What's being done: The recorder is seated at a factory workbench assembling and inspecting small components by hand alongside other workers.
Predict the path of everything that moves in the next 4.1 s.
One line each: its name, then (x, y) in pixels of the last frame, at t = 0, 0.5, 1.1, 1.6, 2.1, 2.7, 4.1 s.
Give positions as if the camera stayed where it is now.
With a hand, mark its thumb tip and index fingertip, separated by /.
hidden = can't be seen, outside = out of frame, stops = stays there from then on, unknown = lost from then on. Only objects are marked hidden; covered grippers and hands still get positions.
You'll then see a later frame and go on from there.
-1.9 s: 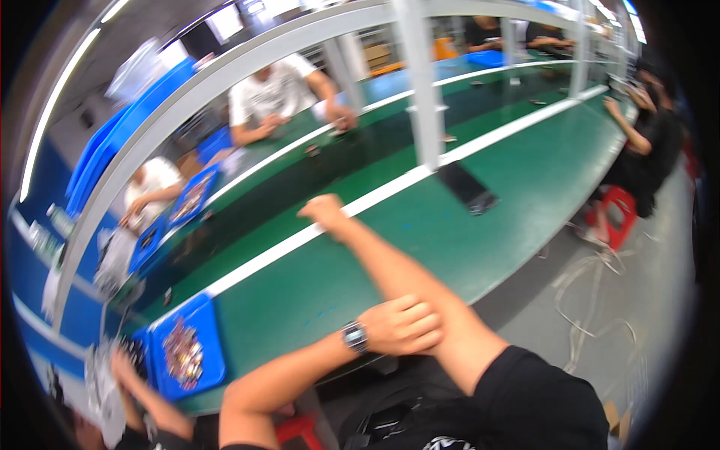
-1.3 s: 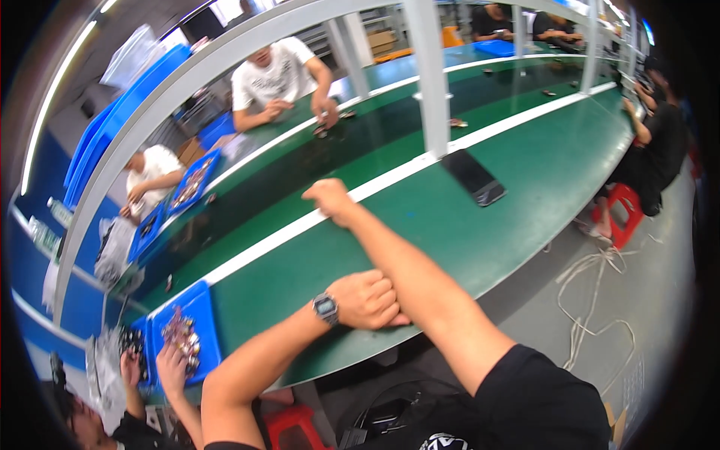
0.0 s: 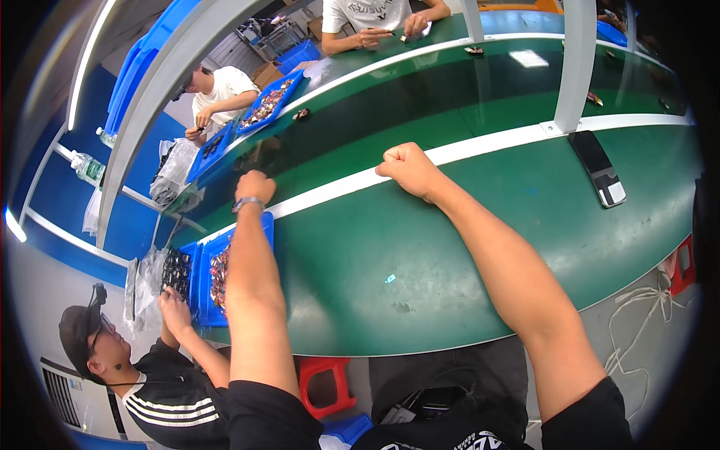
small black component with pink circuit board: (236, 203) (243, 196) (339, 157) (375, 196) (366, 190) (365, 185) (371, 190)
left hand: (267, 181)/(264, 181) (244, 199)/(236, 199) (351, 162)/(352, 144) (398, 200)/(390, 172) (394, 187)/(394, 169) (383, 179)/(386, 161) (385, 184)/(388, 164)
right hand: (383, 170)/(408, 169) (383, 170)/(410, 170) (392, 151)/(419, 158) (398, 169)/(409, 167) (405, 183)/(400, 164) (400, 181)/(393, 175) (396, 184)/(396, 182)

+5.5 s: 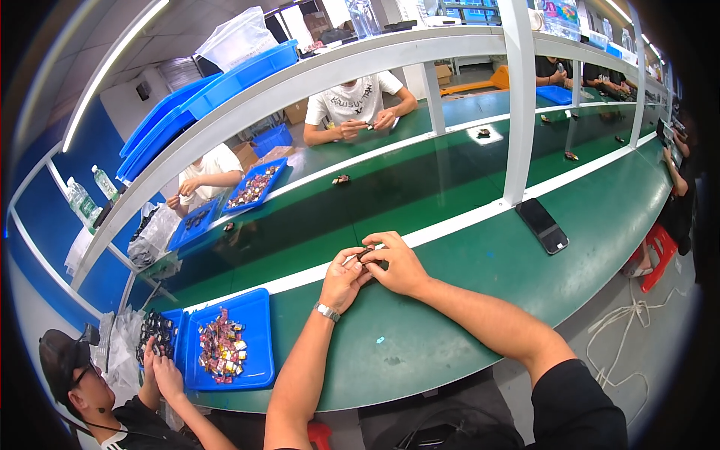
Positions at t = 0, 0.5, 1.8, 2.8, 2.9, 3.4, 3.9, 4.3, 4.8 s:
small black component with pink circuit board: (367, 256) (369, 254) (367, 270) (413, 223) (414, 220) (430, 215) (453, 207) stops
left hand: (361, 262)/(362, 251) (359, 261)/(359, 248) (361, 260)/(362, 253) (374, 268)/(379, 261) (376, 272)/(381, 265) (442, 332)/(442, 326) (451, 340)/(451, 334) (459, 339)/(456, 334) (437, 315)/(464, 299)
right hand: (371, 265)/(366, 261) (370, 264)/(366, 257) (371, 260)/(371, 250) (419, 216)/(420, 214) (421, 216)/(417, 212) (393, 227)/(412, 228) (401, 240)/(411, 243) stops

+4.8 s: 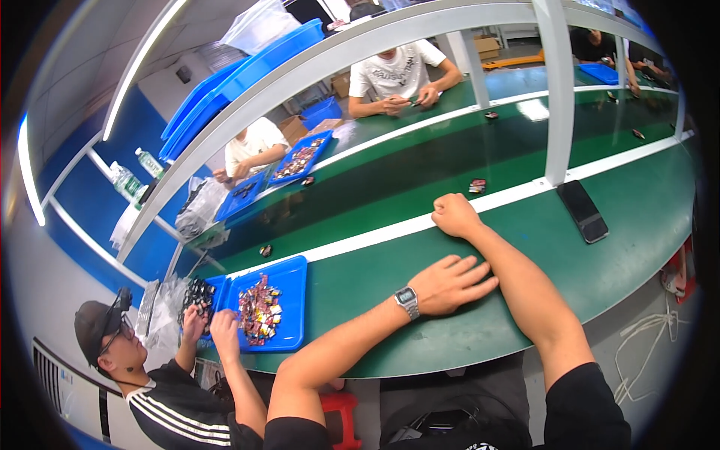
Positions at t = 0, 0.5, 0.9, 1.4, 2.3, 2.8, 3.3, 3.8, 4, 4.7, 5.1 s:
small black component with pink circuit board: (266, 251) (266, 251) (275, 231) (285, 212) (383, 256) (377, 246) (379, 240) stops
left hand: (467, 292)/(495, 279) (319, 221)/(314, 208) (278, 247)/(272, 247) (299, 225)/(287, 215) (410, 261)/(410, 245) (408, 245)/(409, 237) (404, 243)/(408, 231) (408, 248)/(411, 231) (408, 248)/(411, 233) (404, 242)/(407, 231) (404, 241)/(406, 231)
right hand: (440, 214)/(448, 215) (439, 215)/(448, 218) (442, 217)/(451, 220) (442, 216)/(451, 219) (424, 253)/(419, 245) (422, 252)/(418, 247) (420, 252)/(413, 247) (416, 245)/(417, 243) (417, 247)/(418, 246) (414, 246)/(412, 243) (412, 246)/(408, 240)

